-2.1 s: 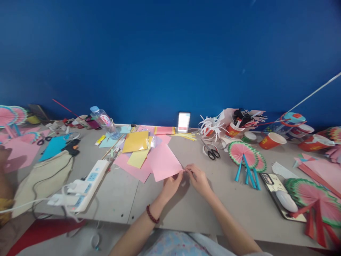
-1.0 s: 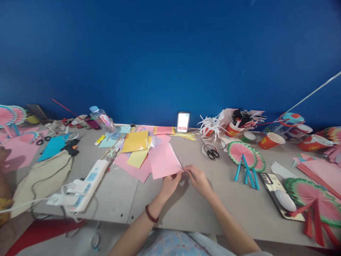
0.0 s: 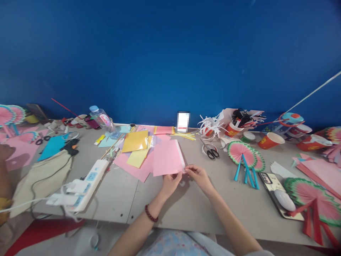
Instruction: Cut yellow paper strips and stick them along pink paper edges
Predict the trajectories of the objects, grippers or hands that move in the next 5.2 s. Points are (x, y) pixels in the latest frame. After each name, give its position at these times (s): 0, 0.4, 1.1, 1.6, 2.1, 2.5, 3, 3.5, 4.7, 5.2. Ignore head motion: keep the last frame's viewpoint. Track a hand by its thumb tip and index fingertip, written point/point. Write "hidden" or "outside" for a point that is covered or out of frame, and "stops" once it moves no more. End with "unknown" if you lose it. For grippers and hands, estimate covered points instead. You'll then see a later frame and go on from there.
pink paper sheet: (168, 158) (169, 157) (176, 172) (179, 181) (178, 170) (177, 172) stops
white tape backing strip: (181, 154) (183, 156) (194, 168) (194, 175) (213, 160) (229, 167) (205, 169) (199, 164) (212, 113) (209, 123)
left hand: (184, 171)/(185, 172) (185, 173)/(186, 174) (179, 198)/(178, 201) (172, 193)/(176, 194) (182, 177)/(186, 169) (181, 176)/(185, 167) stops
right hand: (186, 169)/(185, 170) (186, 170)/(186, 173) (202, 161)/(200, 163) (199, 164)/(199, 166) (230, 153)/(231, 159) (234, 172)/(236, 168) (207, 179)/(207, 171) (204, 171)/(204, 171) (218, 111)/(217, 110) (211, 125)/(208, 127)

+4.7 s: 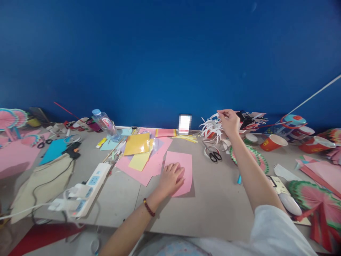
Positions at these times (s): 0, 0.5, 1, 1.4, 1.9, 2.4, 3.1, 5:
pink paper sheet: (177, 174) (177, 174) (177, 174) (177, 174) (177, 174) (177, 174) (178, 172) (170, 158)
white tape backing strip: (214, 116) (211, 125) (207, 127) hidden hidden hidden hidden hidden
yellow paper strip: hidden hidden hidden hidden hidden (188, 138) (193, 145) (200, 158)
left hand: (183, 179)/(185, 169) (183, 178)/(185, 169) (183, 178)/(185, 169) (183, 178)/(185, 169) (183, 178)/(185, 169) (183, 179)/(185, 169) (184, 181)/(185, 167) (180, 164)/(180, 158)
right hand: (221, 113)/(219, 113) (213, 128)/(210, 129) (207, 124)/(207, 126) (211, 121)/(211, 126) (201, 131)/(200, 131) (195, 141)/(193, 144) (193, 151)/(194, 153) (198, 162)/(199, 158)

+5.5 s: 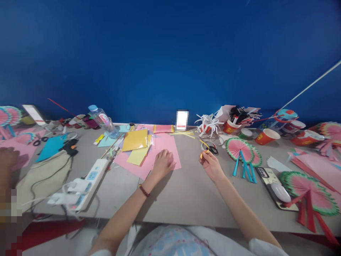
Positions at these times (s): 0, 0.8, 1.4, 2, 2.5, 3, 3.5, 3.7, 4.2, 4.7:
pink paper sheet: (166, 152) (175, 152) stops
yellow paper strip: (206, 147) (190, 157) stops
left hand: (173, 161)/(173, 155) (181, 166)/(182, 158) (181, 166)/(182, 158) (182, 166)/(182, 158) (182, 166)/(182, 158) (181, 166)/(182, 158) (181, 166)/(182, 158) (183, 167)/(183, 158) (183, 168)/(182, 158) (185, 170)/(182, 159)
right hand: (202, 154)/(203, 153) (186, 166)/(186, 166) stops

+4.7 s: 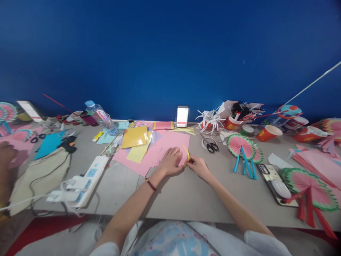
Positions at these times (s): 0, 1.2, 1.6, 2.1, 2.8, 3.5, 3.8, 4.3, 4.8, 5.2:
yellow paper strip: (189, 155) (195, 153) (194, 153) (194, 165) (193, 159) (193, 159) (193, 160) (189, 165) (193, 161) (193, 161)
left hand: (185, 166)/(183, 155) (180, 163)/(183, 155) (180, 164)/(185, 155) (180, 164)/(185, 156) (180, 164)/(185, 157) (178, 165)/(186, 156) (178, 165)/(186, 156) (178, 165)/(186, 155) (183, 167)/(186, 155) (184, 169)/(186, 156)
right hand: (186, 163)/(187, 164) (189, 158)/(191, 159) (191, 160)/(191, 160) (188, 161)/(186, 159) (186, 165)/(181, 158) (186, 166)/(182, 162) stops

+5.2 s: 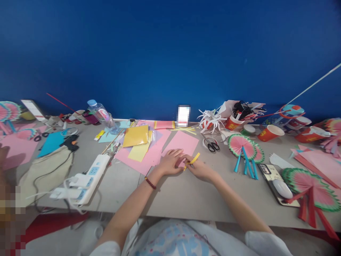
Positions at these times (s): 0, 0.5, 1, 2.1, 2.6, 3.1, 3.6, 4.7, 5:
left hand: (185, 168)/(186, 155) (185, 168)/(186, 155) (185, 169)/(186, 156) (185, 169)/(186, 156) (185, 169)/(186, 156) (185, 169)/(186, 155) (185, 169)/(188, 158) (183, 169)/(188, 166) (184, 169)/(187, 166)
right hand: (187, 165)/(182, 162) (187, 165)/(181, 161) (187, 165)/(181, 161) (189, 158)/(190, 160) (190, 158)/(191, 160) (190, 157)/(191, 159) (190, 158)/(190, 159) (193, 151)/(194, 153) (193, 152)/(194, 153)

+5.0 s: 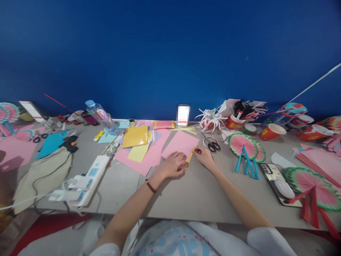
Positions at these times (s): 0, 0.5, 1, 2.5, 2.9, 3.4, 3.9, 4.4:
yellow paper strip: (191, 156) (191, 156) (191, 156) (191, 155) (191, 155) (191, 155) (191, 156) (191, 163)
left hand: (184, 170)/(188, 166) (184, 170)/(187, 166) (184, 170)/(187, 166) (186, 170)/(191, 162) (186, 170)/(191, 162) (187, 167)/(191, 161) (187, 167)/(191, 161) (187, 186)/(190, 176)
right hand: (193, 151)/(194, 153) (193, 152)/(194, 153) (194, 152)/(193, 153) (196, 148)/(196, 150) (196, 148)/(196, 150) (199, 147)/(196, 148) (199, 157)/(192, 152) (199, 161)/(191, 158)

